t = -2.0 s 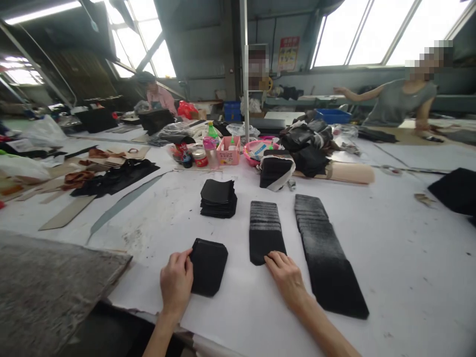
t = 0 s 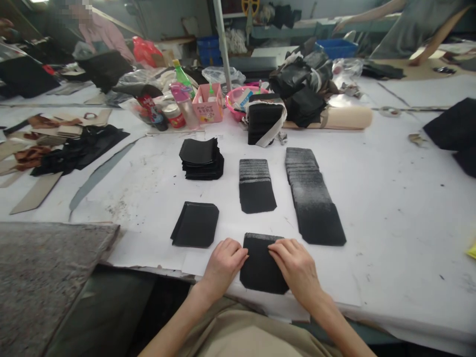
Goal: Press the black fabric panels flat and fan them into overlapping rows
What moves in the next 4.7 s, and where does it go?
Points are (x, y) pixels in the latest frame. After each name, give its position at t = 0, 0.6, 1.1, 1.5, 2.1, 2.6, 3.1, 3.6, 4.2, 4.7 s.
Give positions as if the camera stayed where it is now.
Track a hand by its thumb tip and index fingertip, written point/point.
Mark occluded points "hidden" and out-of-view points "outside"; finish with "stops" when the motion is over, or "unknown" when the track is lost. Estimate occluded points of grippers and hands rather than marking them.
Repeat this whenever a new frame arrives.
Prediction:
left hand: (244, 254)/(246, 256) (254, 239)/(257, 235) (254, 242)/(256, 241) (254, 244)/(258, 242) (254, 244)/(259, 241) (252, 244)/(256, 240) (248, 244)/(253, 240) (246, 245)/(252, 242) (243, 247)/(249, 243) (243, 248)/(249, 244)
right hand: (273, 252)/(269, 252) (271, 238)/(270, 238) (272, 241)/(265, 241) (271, 244)/(265, 241) (271, 245)/(264, 240) (271, 245)/(265, 240) (275, 244)/(269, 241) (281, 244)/(274, 242) (291, 247)/(282, 244) (281, 243)/(277, 238)

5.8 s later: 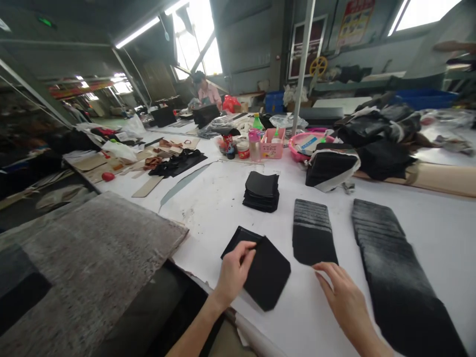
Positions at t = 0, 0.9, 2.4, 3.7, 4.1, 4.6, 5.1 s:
black fabric panel: (264, 273) (246, 254) stops
black fabric panel: (315, 245) (314, 248) (323, 346) stops
left hand: (251, 252)/(255, 249) (297, 275)/(305, 277) (299, 309)/(299, 312) (307, 308)/(311, 305) (306, 309)/(313, 306) (307, 309)/(313, 306) (303, 306)/(309, 304)
right hand: (316, 272)/(313, 268) (312, 266)/(307, 267) (333, 311)/(330, 308) (334, 322)/(322, 310) (335, 322)/(322, 311) (338, 322)/(326, 313) (342, 325)/(329, 314)

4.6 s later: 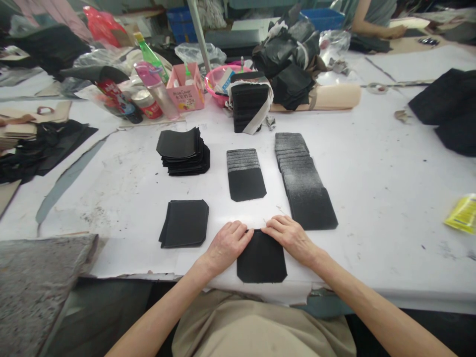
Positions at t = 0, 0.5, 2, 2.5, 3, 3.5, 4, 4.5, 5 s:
black fabric panel: (261, 256) (261, 256) (263, 257) (263, 256) (261, 257) (260, 258) (255, 264) (225, 249) (223, 251)
left hand: (248, 238)/(253, 232) (244, 237)/(249, 233) (249, 239)/(265, 230) (248, 239)/(265, 230) (239, 242)/(248, 232) (235, 245)/(242, 238) (249, 241)/(249, 236) (214, 233)/(216, 237) (211, 233)/(216, 238)
right hand: (268, 234)/(262, 232) (271, 234)/(263, 232) (281, 235)/(272, 232) (287, 235)/(275, 229) (284, 238)/(270, 229) (277, 231)/(269, 226) (266, 233)/(268, 237) (258, 216)/(260, 215) (225, 216)/(223, 219)

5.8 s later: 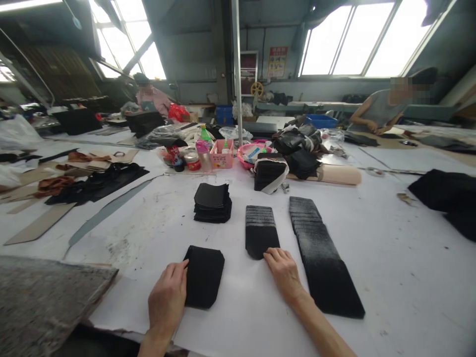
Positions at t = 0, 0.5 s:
left hand: (186, 269)/(187, 260) (224, 272)/(232, 260)

